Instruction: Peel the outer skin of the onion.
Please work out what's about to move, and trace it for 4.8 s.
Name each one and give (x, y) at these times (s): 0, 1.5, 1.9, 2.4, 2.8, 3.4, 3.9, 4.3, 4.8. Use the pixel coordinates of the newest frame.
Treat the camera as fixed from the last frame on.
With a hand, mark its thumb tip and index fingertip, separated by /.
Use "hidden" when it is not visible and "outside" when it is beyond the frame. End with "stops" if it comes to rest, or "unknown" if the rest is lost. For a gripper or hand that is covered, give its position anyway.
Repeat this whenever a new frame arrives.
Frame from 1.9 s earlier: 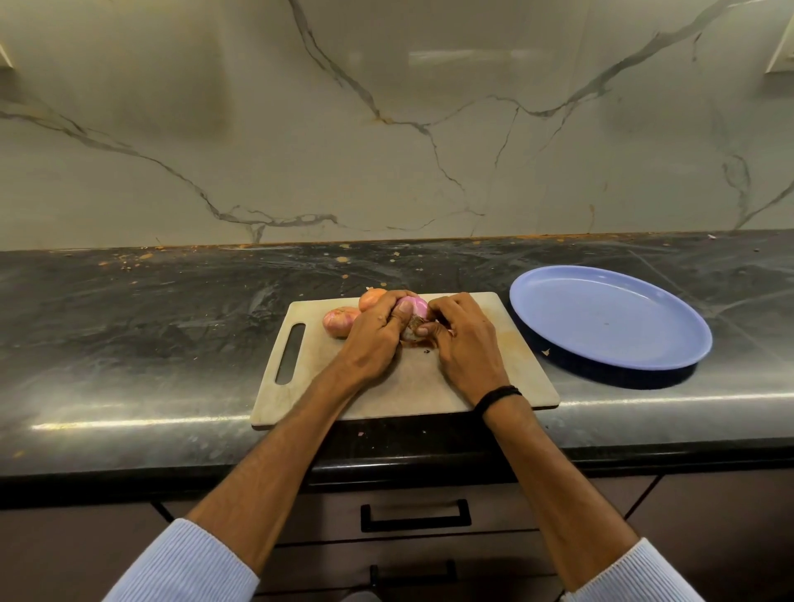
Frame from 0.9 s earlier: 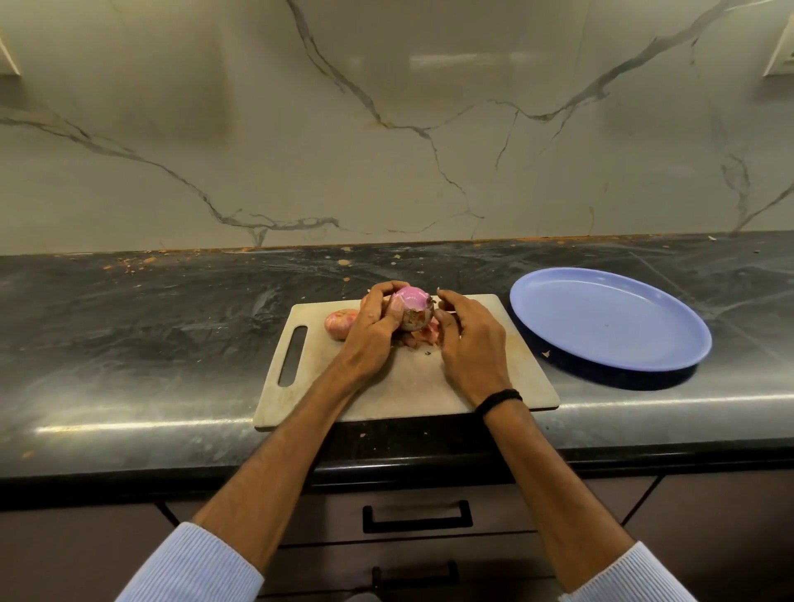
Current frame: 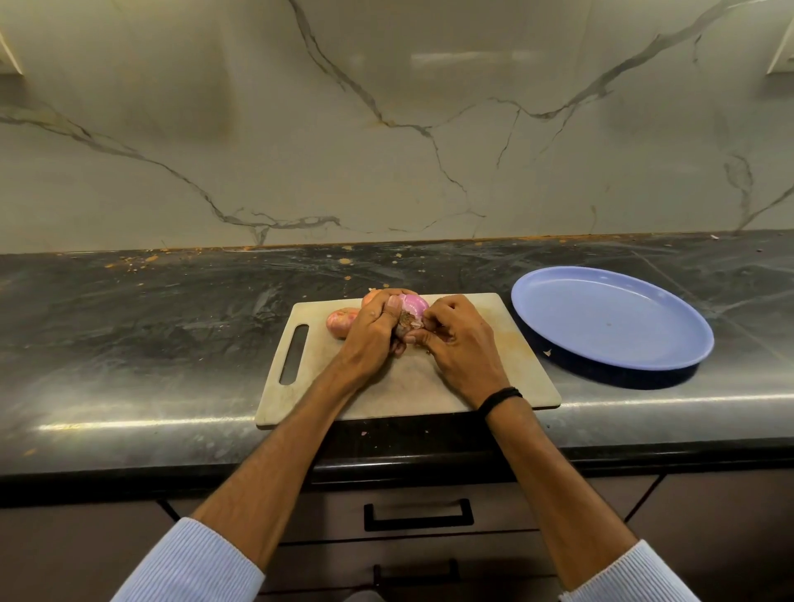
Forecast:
left hand: (393, 296)/(411, 304) (391, 291)/(398, 284) (403, 294)/(404, 286) (409, 298)/(410, 296) (405, 293)/(409, 291) (403, 291)/(406, 289) (406, 292)/(410, 289) (393, 296)/(401, 287) (394, 294)/(405, 298)
right hand: (410, 330)/(424, 322) (454, 315)/(455, 306) (425, 323)/(434, 299) (434, 321)/(431, 308) (427, 323)/(434, 305) (435, 323)/(432, 326) (433, 315)/(433, 293) (457, 317)/(456, 294) (424, 326)/(426, 309)

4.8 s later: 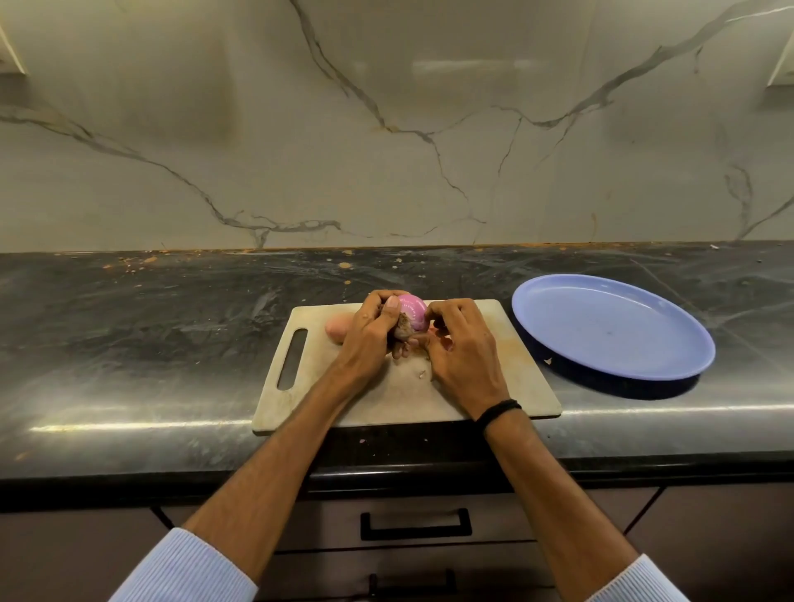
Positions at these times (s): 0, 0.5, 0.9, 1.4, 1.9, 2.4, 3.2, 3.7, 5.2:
left hand: (394, 300)/(406, 304) (389, 300)/(402, 305) (389, 300)/(404, 309) (392, 301)/(403, 308) (385, 299)/(401, 294) (399, 306)/(412, 288) (390, 298)/(402, 300) (390, 300)/(404, 305) (382, 297)/(407, 310)
right hand: (424, 332)/(427, 315) (426, 330)/(427, 317) (425, 329)/(426, 312) (424, 331)/(423, 319) (449, 326)/(443, 296) (440, 321)/(438, 303) (421, 330)/(426, 308) (422, 331)/(426, 308) (435, 327)/(433, 329)

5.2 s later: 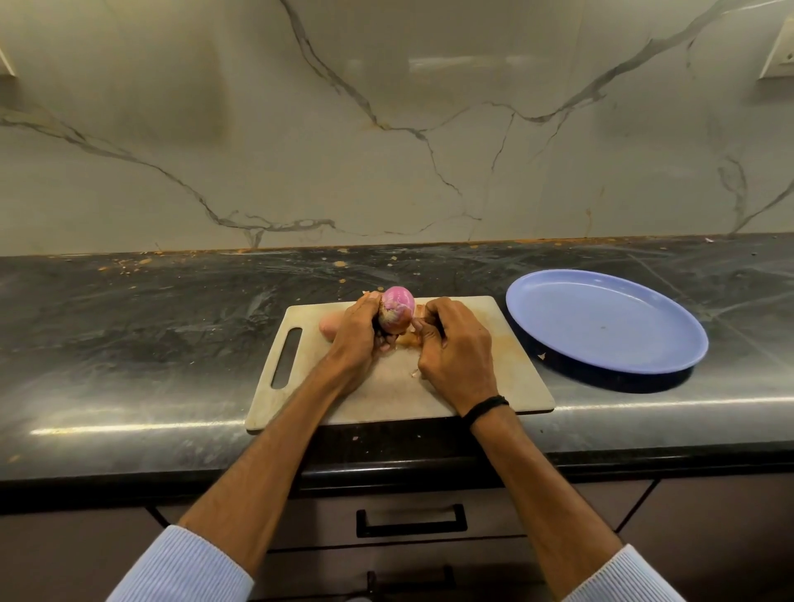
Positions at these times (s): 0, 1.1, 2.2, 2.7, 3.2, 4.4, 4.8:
left hand: (375, 295)/(401, 308) (380, 294)/(401, 298) (389, 298)/(407, 304) (392, 299)/(401, 296) (399, 303)/(406, 294) stops
right hand: (428, 324)/(426, 326) (409, 325)/(423, 303) (425, 325)/(422, 323) (427, 322)/(428, 302) (434, 318)/(431, 312) (429, 322)/(429, 304) (429, 322)/(427, 314)

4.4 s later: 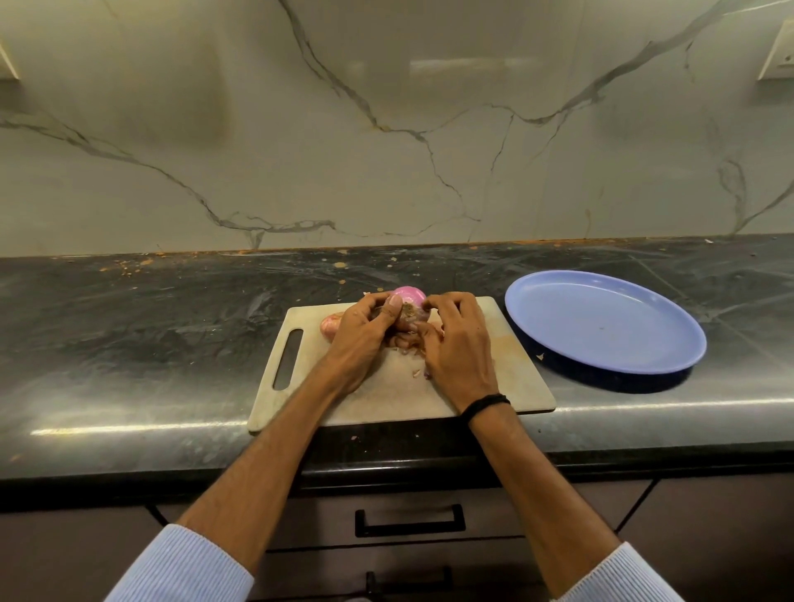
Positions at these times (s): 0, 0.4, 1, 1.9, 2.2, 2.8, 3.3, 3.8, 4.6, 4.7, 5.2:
partly peeled red onion: (408, 309) (408, 315) (401, 305) (405, 314) (404, 315) (397, 309) (391, 303) (405, 306) stops
left hand: (399, 299)/(401, 300) (399, 304)/(400, 303) (387, 297)/(397, 301) (393, 299)/(407, 308) (390, 300)/(404, 310) (379, 298)/(400, 306) (369, 296)/(393, 302) (391, 298)/(408, 310) (391, 303)/(407, 314) (391, 301)/(406, 313) (405, 311)/(399, 296)
right hand: (428, 322)/(427, 305) (427, 322)/(426, 315) (434, 319)/(433, 314) (422, 325)/(423, 312) (417, 328)/(419, 314) (425, 322)/(423, 319) (445, 310)/(450, 314) (409, 324)/(426, 308) (413, 331)/(425, 331) (413, 327)/(423, 327) (434, 314)/(431, 295)

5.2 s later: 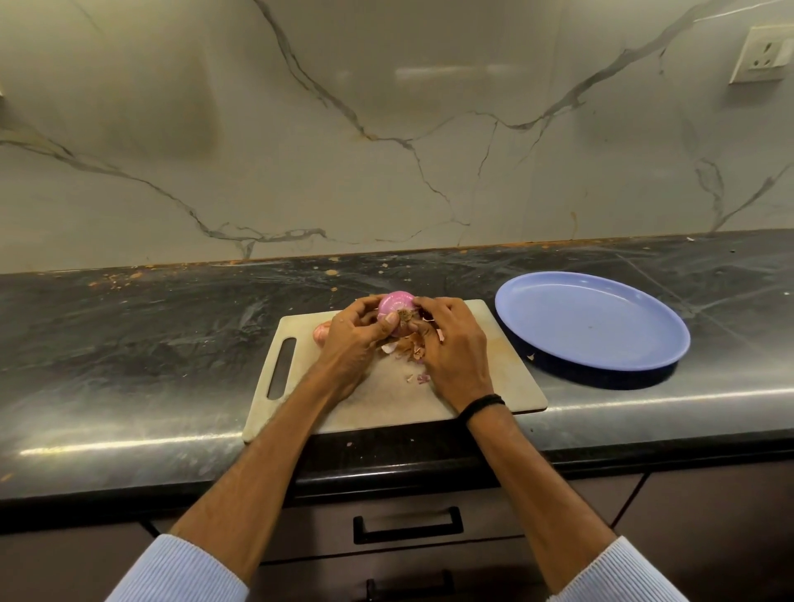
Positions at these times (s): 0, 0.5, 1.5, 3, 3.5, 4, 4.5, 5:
left hand: (397, 317)/(390, 302) (401, 321)/(394, 301) (393, 311)/(390, 295) (405, 323)/(395, 296) (401, 314)/(392, 296) (384, 310)/(387, 297) stops
right hand: (425, 319)/(422, 300) (417, 328)/(415, 322) (415, 324)/(418, 303) (428, 319)/(426, 315) (414, 333)/(416, 329) (422, 320)/(423, 295) (417, 325)/(417, 313) (416, 328)/(413, 323)

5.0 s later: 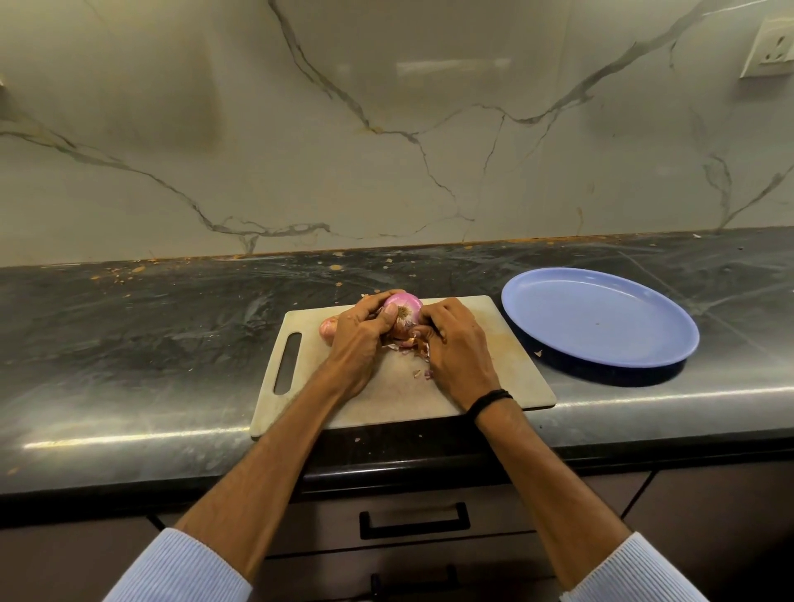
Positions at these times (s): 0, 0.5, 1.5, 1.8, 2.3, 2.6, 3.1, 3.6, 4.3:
left hand: (394, 305)/(400, 293) (393, 304)/(389, 292) (406, 311)/(401, 295) (409, 315)/(403, 296) (407, 313)/(402, 296) (409, 314)/(404, 297) (414, 325)/(408, 298) (404, 305)/(400, 291) (411, 312)/(404, 290)
right hand: (424, 324)/(421, 318) (439, 318)/(437, 312) (420, 322)/(423, 306) (427, 320)/(425, 308) (421, 321)/(423, 303) (421, 323)/(422, 309) (425, 328)/(423, 317) (440, 317)/(438, 311) (418, 319)/(426, 313)

